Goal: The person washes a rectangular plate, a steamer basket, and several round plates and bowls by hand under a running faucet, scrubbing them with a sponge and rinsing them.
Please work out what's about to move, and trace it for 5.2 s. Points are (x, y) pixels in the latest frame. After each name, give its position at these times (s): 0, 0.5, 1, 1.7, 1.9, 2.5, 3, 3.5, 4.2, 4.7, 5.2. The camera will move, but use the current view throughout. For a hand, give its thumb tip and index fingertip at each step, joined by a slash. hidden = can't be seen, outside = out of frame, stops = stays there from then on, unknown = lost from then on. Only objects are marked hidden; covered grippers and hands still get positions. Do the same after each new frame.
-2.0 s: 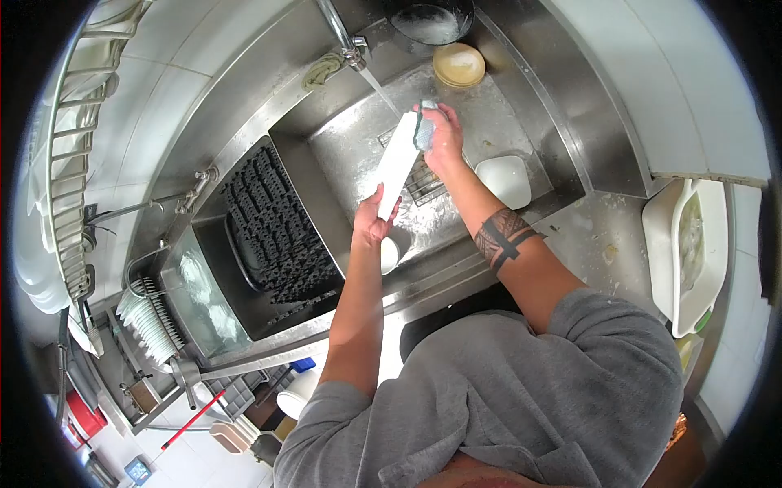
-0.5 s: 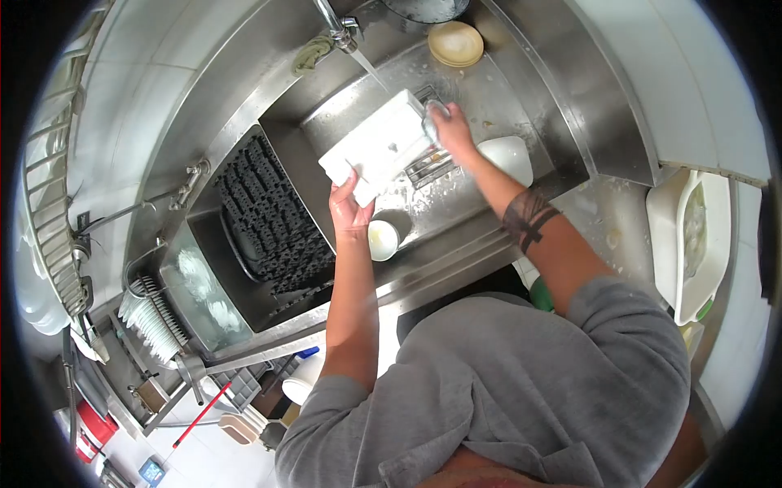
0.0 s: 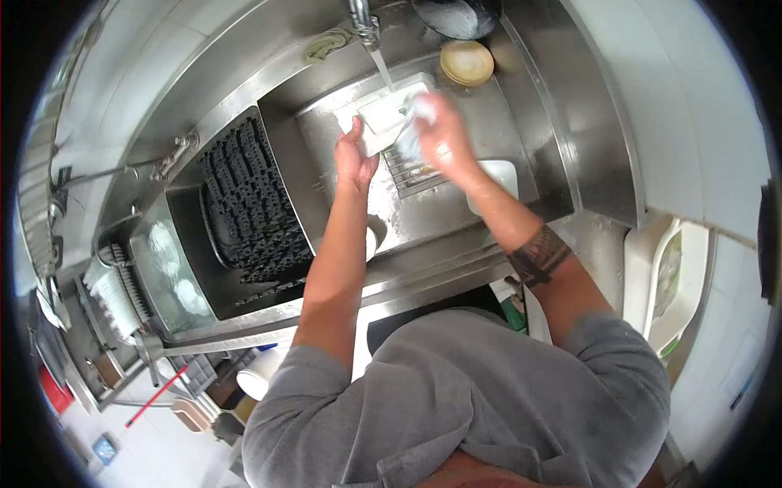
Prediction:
white rectangular plate: (385, 113) (380, 106) (354, 96) (403, 159) (344, 194) (194, 279) (142, 272) (154, 313) hidden hidden hidden
left hand: (355, 114)/(361, 108) (332, 122)/(351, 110) (329, 101)/(345, 87) (350, 164)/(349, 166) (296, 207)/(303, 199) (181, 276)/(184, 275) (126, 282)/(129, 275) (164, 338)/(148, 327) unknown
right hand: (415, 111)/(419, 91) (401, 69)/(412, 56) (380, 87)/(361, 80) (439, 144)/(441, 141) (388, 174)/(395, 160) (185, 282)/(187, 269) (152, 255)/(150, 258) (148, 294)/(150, 288) unknown

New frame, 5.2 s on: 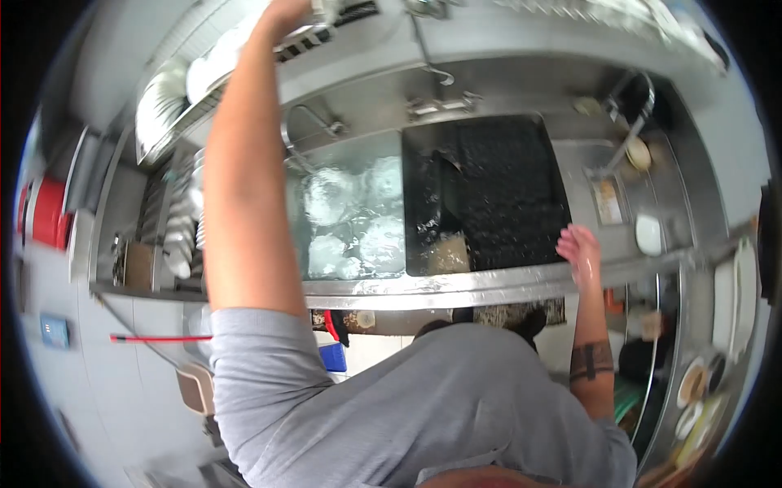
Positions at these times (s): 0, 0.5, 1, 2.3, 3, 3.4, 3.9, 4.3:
white rounded square dish: (649, 234) (649, 234) (649, 234) (613, 141) (615, 145) (631, 170) (536, 170) (335, 219)
left hand: (304, 20)/(296, 18) (411, 180)/(413, 177) (586, 241)/(590, 235) (608, 131)/(603, 135) (607, 137)/(613, 139) (648, 177)/(641, 158) (532, 191)/(542, 168) (328, 231)/(322, 216)
right hand: (574, 224)/(570, 223) (539, 209)/(536, 210) (642, 233)/(641, 229) (623, 126)/(618, 127) (617, 151)/(614, 152) (642, 166)/(635, 165) (562, 168)/(547, 160) (405, 238)/(401, 243)

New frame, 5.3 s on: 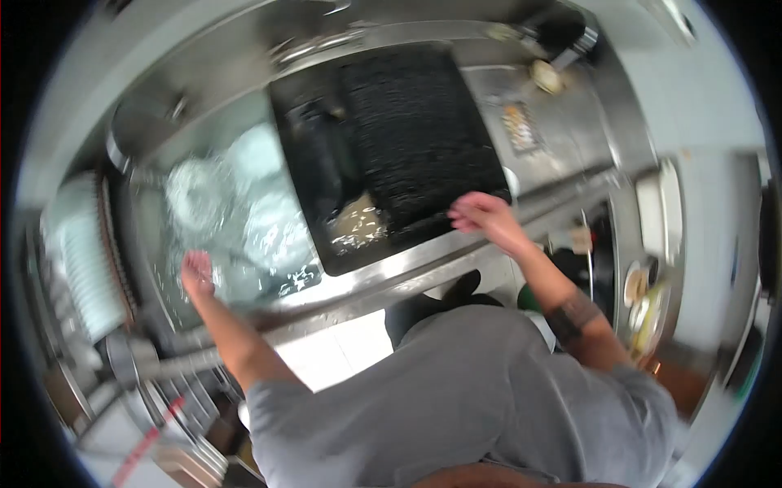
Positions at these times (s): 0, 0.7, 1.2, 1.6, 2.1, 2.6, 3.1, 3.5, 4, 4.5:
bamboo steamer basket: (637, 284) (637, 284) (637, 284) (651, 278) (605, 143) (581, 97) (552, 64) (551, 69) (467, 35) (449, 34)
perforated metal steamer liner: hidden hidden (656, 280) (656, 276) (635, 221) (573, 121) (557, 86) (552, 99) (545, 118) (541, 97)
left hand: (187, 251)/(193, 248) (520, 138)/(508, 132) (560, 161)/(554, 163) (607, 171)/(603, 169) (590, 111)/(602, 121) (565, 96)/(564, 96) (551, 68)/(546, 68) (554, 70)/(544, 70) (522, 96)/(530, 109) (530, 99)/(524, 93)
right hand: (461, 202)/(455, 205) (523, 98)/(518, 97) (653, 255)/(653, 260) (649, 286)/(647, 292) (607, 167)/(621, 162) (598, 105)/(589, 102) (558, 65)/(564, 61) (549, 61)/(554, 57) (483, 23)/(481, 20) (540, 84)/(530, 83)

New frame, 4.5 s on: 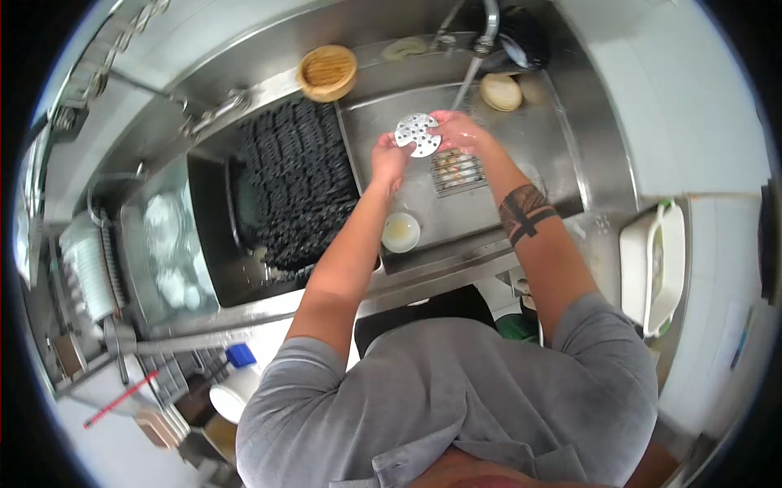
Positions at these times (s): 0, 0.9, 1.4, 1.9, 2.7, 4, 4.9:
round white plate: hidden hidden hidden hidden hidden (622, 297) (384, 134)
left hand: (413, 138)/(406, 130) (477, 59)/(475, 63) (465, 57)/(479, 61) (449, 63)/(456, 74) (416, 207)/(408, 213) (409, 228)/(402, 230) (377, 272)/(374, 276)
right hand: (424, 115)/(422, 114) (495, 54)/(464, 59) (464, 54)/(449, 58) (461, 73)/(459, 81) unknown

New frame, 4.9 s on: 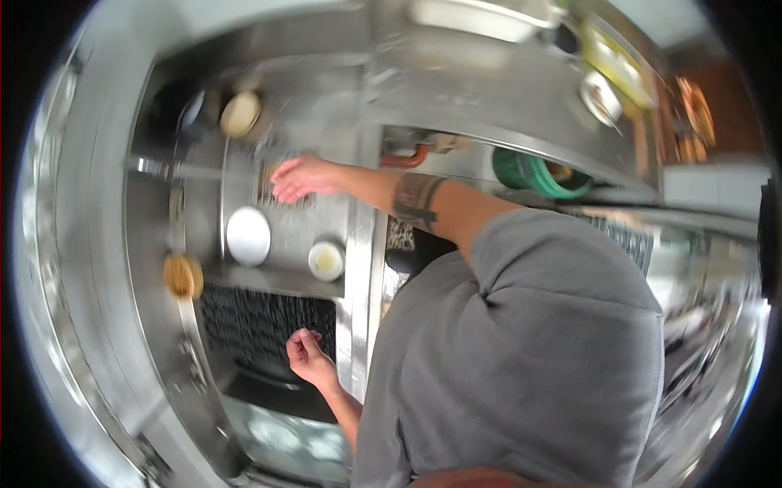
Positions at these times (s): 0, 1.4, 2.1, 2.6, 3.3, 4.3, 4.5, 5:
blue and green sponge: hidden hidden hidden hidden hidden (212, 158) (241, 164) (241, 155)
white rounded square dish: (600, 98) (637, 124) (609, 152) (262, 186) (246, 178) (211, 173) (223, 178) (233, 171)
metal fork: hidden (656, 110) (612, 262) (414, 73) hidden hidden hidden hidden
left hand: (304, 328)/(308, 330) (616, 113)/(615, 110) (577, 138)/(579, 124) (275, 200)/(269, 191) (251, 191)/(249, 187) (206, 176)/(211, 172) (212, 195)/(220, 191) (228, 194)/(235, 190)
right hand: (281, 182)/(275, 181) (634, 123)/(635, 108) (587, 260)/(589, 254) (447, 72)/(451, 72) (185, 182)/(191, 184) (218, 159)/(209, 153) (243, 174)/(240, 175) (246, 186)/(244, 184)

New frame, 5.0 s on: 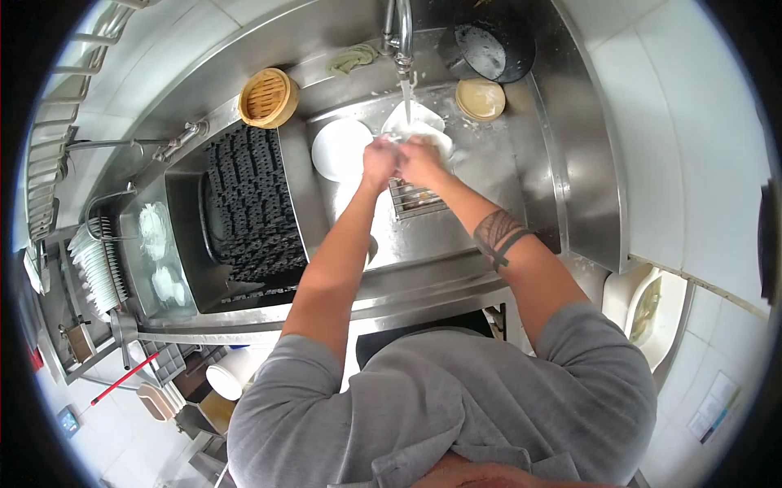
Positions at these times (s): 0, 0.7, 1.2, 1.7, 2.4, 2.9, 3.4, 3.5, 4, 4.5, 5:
blue and green sponge: (441, 143) (457, 141) (415, 142) (416, 132) (467, 174) (444, 125) (499, 184) (502, 188) (516, 71) (448, 103) (397, 169)
white rounded square dish: (422, 150) (412, 150) (401, 156) (418, 170) (429, 153) (434, 175) (464, 191) (470, 197) (476, 207) stops
white rounded square dish: (412, 117) (412, 117) (412, 117) (412, 117) (412, 117) (412, 117) (403, 125) (405, 126) (394, 99) (399, 142) (417, 172)
left hand: (389, 136)/(395, 138) (389, 153)/(390, 149) (376, 136)/(385, 135) (398, 157)/(397, 160) (418, 131)/(397, 121) (432, 151)/(427, 150) (419, 147)/(420, 161) (413, 136)/(421, 145) (403, 106)/(399, 103) (379, 128)/(395, 125) (385, 149)/(394, 152)
right hand: (404, 155)/(405, 149) (426, 150)/(443, 136) (407, 156)/(405, 147) (436, 137)/(418, 137) (451, 155)/(450, 154) (453, 127)/(444, 116) (483, 189)/(493, 176) (489, 195)/(496, 183) (506, 74)/(517, 61) (441, 102)/(448, 90) (397, 173)/(393, 164)

